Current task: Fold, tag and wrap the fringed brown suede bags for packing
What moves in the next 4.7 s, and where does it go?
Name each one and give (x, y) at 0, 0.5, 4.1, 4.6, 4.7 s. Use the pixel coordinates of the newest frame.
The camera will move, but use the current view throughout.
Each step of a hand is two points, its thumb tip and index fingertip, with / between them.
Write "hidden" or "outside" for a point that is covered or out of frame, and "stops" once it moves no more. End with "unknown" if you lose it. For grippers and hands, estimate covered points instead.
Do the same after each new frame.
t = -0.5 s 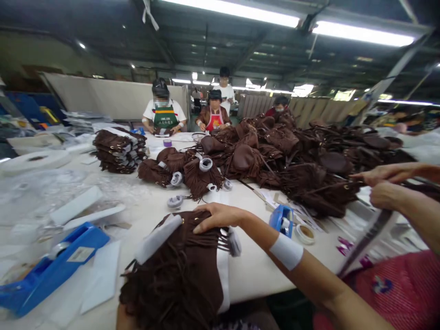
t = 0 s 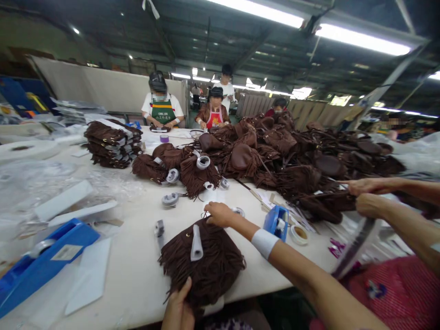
left hand: (192, 275)/(191, 265) (199, 260)/(206, 248) unknown
right hand: (210, 222)/(207, 211) (213, 275)/(208, 258) unknown

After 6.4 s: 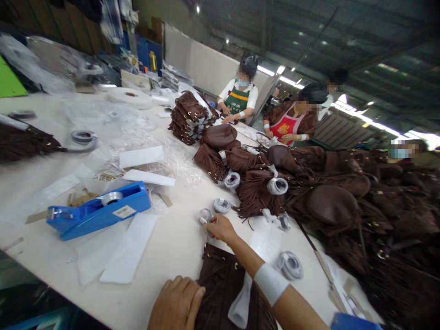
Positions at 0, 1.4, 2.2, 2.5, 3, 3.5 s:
fringed brown suede bag with wrapped tassel: (234, 295) (226, 317) (234, 324) (233, 321) (233, 316) (232, 312)
left hand: (201, 291)/(201, 293) (186, 275)/(188, 277) (207, 275)/(203, 271) (209, 275)/(202, 275) (198, 269)/(193, 277) (206, 271)/(212, 265)
right hand: (205, 225)/(211, 225) (223, 272)/(220, 263) outside outside outside outside

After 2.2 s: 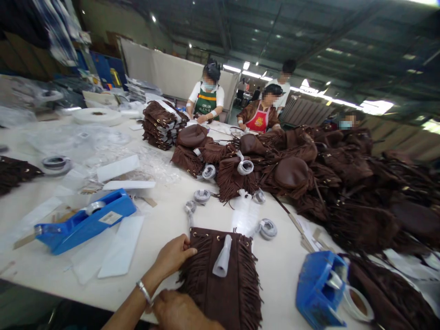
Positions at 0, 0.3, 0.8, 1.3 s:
left hand: (193, 250)/(190, 248) (194, 248)/(189, 250) (183, 245)/(180, 253) (191, 246)/(196, 241)
right hand: outside/(152, 312) (181, 313)/(184, 304) (182, 313)/(186, 303) (184, 304)/(188, 301)

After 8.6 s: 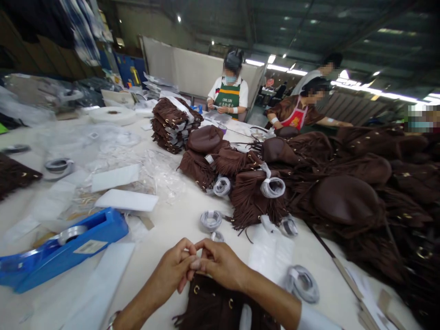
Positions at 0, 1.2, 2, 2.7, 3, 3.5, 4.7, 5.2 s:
fringed brown suede bag with wrapped tassel: (223, 310) (208, 305) (204, 305) (199, 309) (198, 313) (196, 317) (199, 324) (194, 325)
kraft paper hang tag with string: (198, 258) hidden hidden (199, 246) stops
left hand: (201, 253)/(194, 256) (189, 252)/(190, 259) (189, 251)/(191, 255) (188, 251)/(190, 255) (182, 265)/(187, 266) (180, 265)/(183, 267) (177, 280)/(178, 289) (163, 280)/(166, 289)
right hand: (193, 264)/(193, 255) (196, 265)/(195, 266) (191, 264)/(190, 266) (192, 267)/(188, 272) (192, 269)/(189, 274) (188, 272)/(185, 275) (184, 272)/(187, 277) (182, 263)/(184, 267)

